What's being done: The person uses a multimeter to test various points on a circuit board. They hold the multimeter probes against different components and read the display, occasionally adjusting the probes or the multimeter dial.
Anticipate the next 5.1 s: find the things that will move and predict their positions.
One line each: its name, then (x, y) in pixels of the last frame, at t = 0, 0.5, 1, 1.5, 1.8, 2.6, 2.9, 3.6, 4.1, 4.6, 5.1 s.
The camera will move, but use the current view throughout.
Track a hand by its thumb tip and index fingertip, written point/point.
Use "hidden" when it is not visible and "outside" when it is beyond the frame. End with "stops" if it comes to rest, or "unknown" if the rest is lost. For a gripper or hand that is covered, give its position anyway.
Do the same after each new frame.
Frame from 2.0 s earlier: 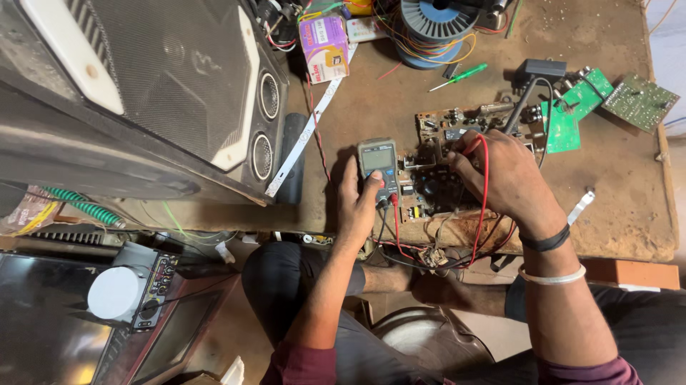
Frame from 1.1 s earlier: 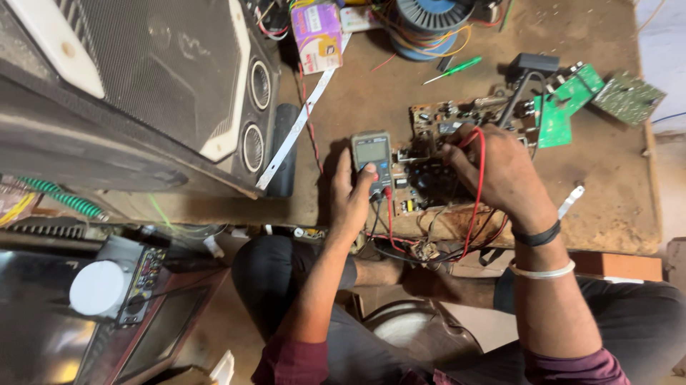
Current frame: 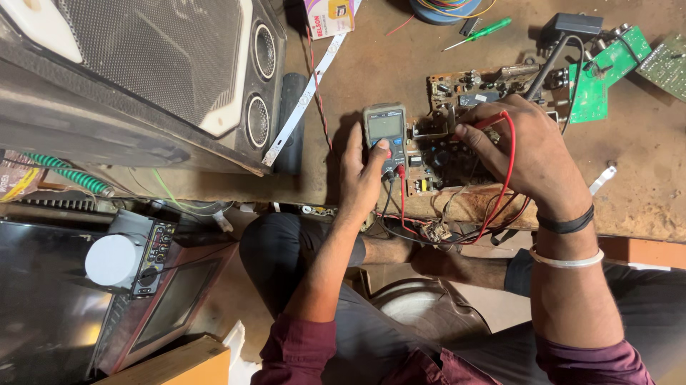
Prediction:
right hand: (462, 134)/(471, 127) (458, 139)/(469, 132) (458, 140)/(467, 135) (457, 141)/(467, 135) (459, 140)/(469, 134) (466, 128)/(483, 131) (465, 130)/(481, 132) (470, 119)/(477, 123) (468, 123)/(484, 128) (466, 127)/(483, 132) (465, 127)/(486, 133)

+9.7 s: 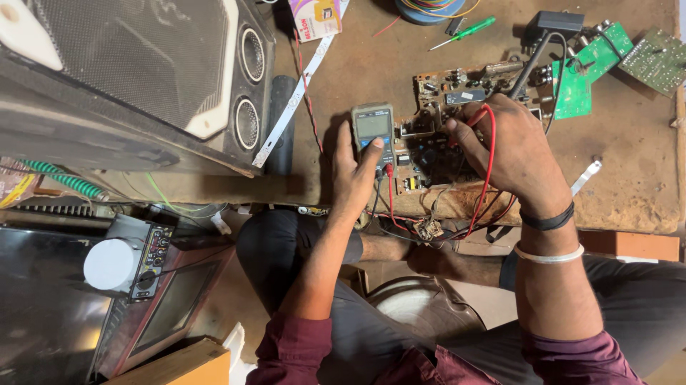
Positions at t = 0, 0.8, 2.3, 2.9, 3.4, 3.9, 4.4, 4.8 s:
grey digital multimeter: (373, 137) (374, 140) (379, 138) (377, 134) (376, 127) (387, 133) (367, 140) (371, 134)
red multimeter probe: (469, 123) (469, 125) (481, 114) (473, 116) (471, 109) (480, 103) (479, 100) (479, 95)
left hand: (379, 141)/(357, 116) (390, 143)/(328, 109) (385, 148)/(334, 106) (385, 135)/(327, 101) (382, 122)/(330, 100) (390, 125)/(352, 92) (368, 109)/(335, 92) unknown
right hand: (452, 127)/(471, 133) (452, 128)/(468, 136) (458, 120)/(474, 128) (455, 119)/(475, 127) (461, 120)/(478, 119) (470, 114)/(480, 116) (477, 114)/(484, 116) (478, 109)/(485, 112)

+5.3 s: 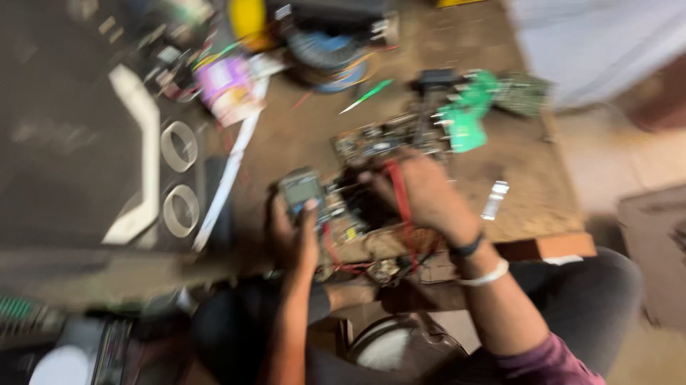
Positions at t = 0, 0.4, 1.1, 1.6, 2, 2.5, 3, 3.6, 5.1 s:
red multimeter probe: (383, 171) (368, 166) (374, 168) (376, 167) (376, 167) (376, 166) (376, 168) (367, 159) (357, 125)
right hand: (367, 182)/(379, 174) (351, 172)/(371, 172) (360, 174)/(375, 173) (362, 175)/(384, 177) (362, 173)/(378, 171) (361, 172)/(380, 174) (361, 172)/(382, 174) (356, 154)/(365, 153) (346, 130)/(355, 128)

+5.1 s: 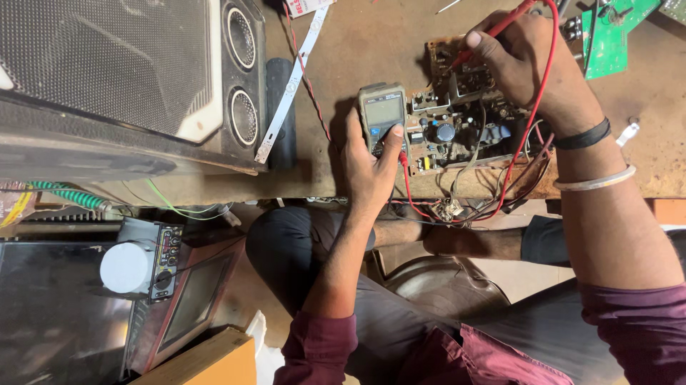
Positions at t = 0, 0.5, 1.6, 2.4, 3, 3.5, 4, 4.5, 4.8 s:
right hand: (471, 42)/(478, 43) (478, 41)/(481, 39) (473, 44)/(480, 45) (470, 52)/(475, 55) (471, 47)/(477, 51) (471, 49)/(473, 55) (475, 45)/(475, 47) (463, 50)/(467, 52) (463, 50)/(465, 54)

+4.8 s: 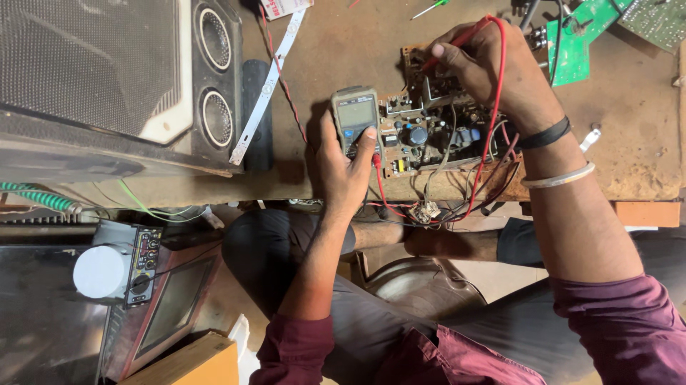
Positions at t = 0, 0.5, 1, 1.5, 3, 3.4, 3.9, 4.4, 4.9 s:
grey digital multimeter: (357, 122) (357, 128) (346, 132) (382, 144) stops
red multimeter probe: (453, 45) (464, 44) (455, 38) (433, 27) (417, 52) (419, 63) (422, 75) (426, 98) (443, 79)
left hand: (373, 129)/(341, 103) (373, 140)/(346, 115) (359, 133)/(341, 111) (499, 114)/(462, 40) (520, 57)/outside (510, 59)/(512, 16) (513, 56)/(526, 2) (535, 70)/(524, 29) (593, 28)/outside
right hand: (435, 48)/(438, 52) (452, 56)/(452, 58) (435, 64)/(443, 69) (417, 62)/(423, 58) (448, 90)/(452, 84) (453, 84)/(454, 74) (448, 76)/(441, 64) (447, 97)/(431, 90) (453, 80)/(426, 78)

